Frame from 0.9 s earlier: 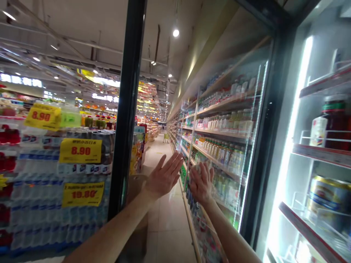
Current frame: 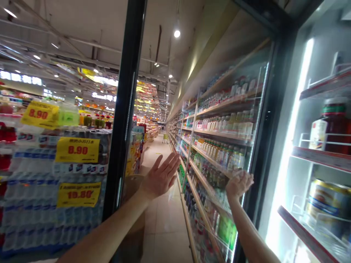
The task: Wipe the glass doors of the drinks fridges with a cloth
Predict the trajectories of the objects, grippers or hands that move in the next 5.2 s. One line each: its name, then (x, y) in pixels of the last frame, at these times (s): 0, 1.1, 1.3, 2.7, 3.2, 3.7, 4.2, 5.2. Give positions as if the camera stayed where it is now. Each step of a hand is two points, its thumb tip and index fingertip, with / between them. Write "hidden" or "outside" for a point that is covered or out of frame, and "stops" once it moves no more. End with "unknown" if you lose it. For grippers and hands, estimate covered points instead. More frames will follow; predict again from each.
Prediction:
crumpled pale cleaning cloth: (240, 180) (225, 190) (191, 187) (231, 176) (221, 168) (220, 162) (207, 162) (190, 186)
left hand: (176, 174)/(181, 160) (175, 189)/(181, 176) (176, 188)/(181, 175) (175, 189)/(181, 176) (175, 189)/(181, 176) (174, 186)/(181, 173) (175, 175)/(178, 160) (174, 176)/(177, 161)
right hand: (239, 176)/(245, 169) (216, 189)/(222, 179) (183, 194)/(182, 182) (225, 174)/(231, 165) (214, 171)/(217, 160) (213, 165)/(213, 154) (200, 169)/(198, 158) (185, 189)/(183, 177)

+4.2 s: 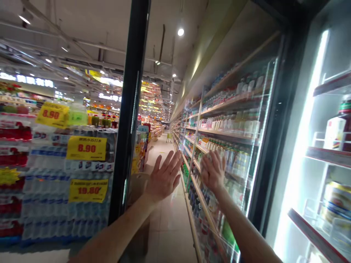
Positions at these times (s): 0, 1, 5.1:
crumpled pale cleaning cloth: (212, 161) (195, 185) (284, 245)
dark-framed glass fridge door: (195, 150) (195, 152) outside
left hand: (180, 174)/(183, 159) (179, 174)/(182, 160) outside
right hand: (205, 168)/(203, 157) (190, 187)/(188, 176) unknown

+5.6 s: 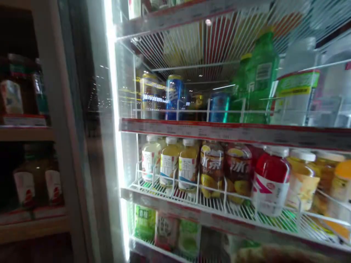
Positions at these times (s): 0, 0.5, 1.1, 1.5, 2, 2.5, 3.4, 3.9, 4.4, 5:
crumpled pale cleaning cloth: (150, 182) (164, 209) hidden outside (194, 248) outside outside outside outside outside

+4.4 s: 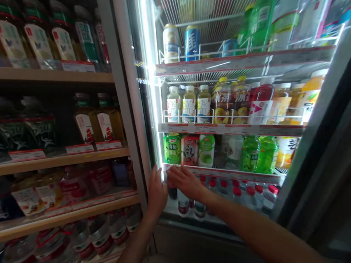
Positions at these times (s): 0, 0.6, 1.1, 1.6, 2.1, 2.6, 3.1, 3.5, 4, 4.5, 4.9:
crumpled pale cleaning cloth: (173, 174) (213, 183) (233, 178) (269, 163) (308, 153) (304, 148) (273, 129) (240, 139) (228, 126) (212, 120) (184, 130)
left hand: (161, 182)/(162, 167) (194, 181)/(195, 165) (208, 186)/(211, 171) (223, 176)/(230, 162) (225, 172)/(233, 160) (218, 161)/(226, 147) (206, 163)/(208, 148) (199, 163)/(201, 148) (190, 161)/(191, 147) (180, 163)/(183, 150) (165, 163)/(164, 149)
right hand: (177, 179)/(168, 174) (216, 187)/(205, 182) (236, 183)/(226, 176) (269, 173)/(261, 162) (301, 165)/(309, 150) (296, 161)/(305, 147) (260, 149)/(263, 135) (237, 152)/(234, 140) (224, 144)/(217, 132) (208, 139)/(201, 128) (185, 145)/(175, 137)

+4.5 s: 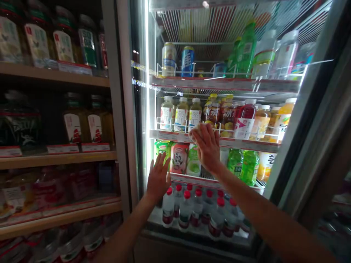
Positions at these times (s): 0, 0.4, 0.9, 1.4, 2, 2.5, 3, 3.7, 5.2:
crumpled pale cleaning cloth: (200, 132) (173, 139) (147, 127) (161, 106) (191, 115) (272, 108) (226, 109) (235, 110) (193, 113)
left hand: (167, 171)/(171, 158) (152, 170)/(152, 156) (136, 167)/(133, 151) (142, 146)/(140, 129) (164, 126)/(162, 110) (182, 125)/(179, 109) (236, 120)/(237, 104) (228, 120)/(234, 109) (197, 119)/(201, 104)
right hand: (195, 150)/(189, 138) (173, 154)/(164, 145) (148, 142)/(138, 134) (161, 123)/(150, 113) (191, 125)/(181, 112) (259, 120)/(273, 100) (243, 131)/(255, 109) (267, 123)/(280, 104) (248, 133)/(258, 117)

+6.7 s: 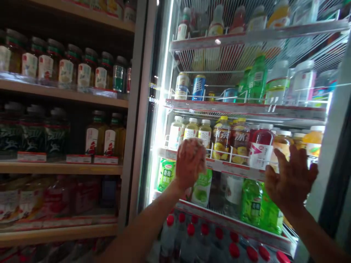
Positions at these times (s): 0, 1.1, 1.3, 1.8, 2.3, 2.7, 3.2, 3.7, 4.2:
crumpled pale cleaning cloth: (194, 150) (190, 179) (166, 176) (177, 197) (192, 186) (211, 180) (221, 180) (224, 165) (226, 149)
left hand: (196, 159)/(200, 147) (192, 189)/(197, 179) (172, 185)/(176, 176) (178, 208)/(186, 203) (189, 193)/(195, 187) (210, 187)/(217, 180) (219, 188)/(227, 179) (224, 175)/(232, 166) (219, 156)/(228, 145)
right hand: (265, 166)/(276, 149) (258, 178)/(268, 162) (257, 181)/(268, 165) (257, 187)/(265, 172) (257, 188)/(263, 173) (258, 190)/(262, 172) (257, 190)/(263, 174) (256, 192)/(262, 177) (251, 170)/(257, 151)

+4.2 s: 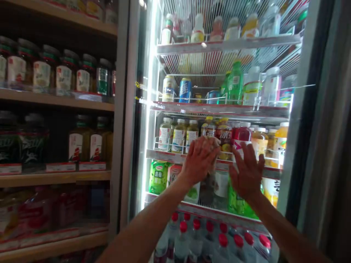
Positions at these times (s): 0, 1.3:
crumpled pale cleaning cloth: (210, 148) (157, 105)
left hand: (204, 155)/(212, 144) (169, 113)/(169, 101)
right hand: (232, 165)/(235, 148) (234, 145)/(241, 128)

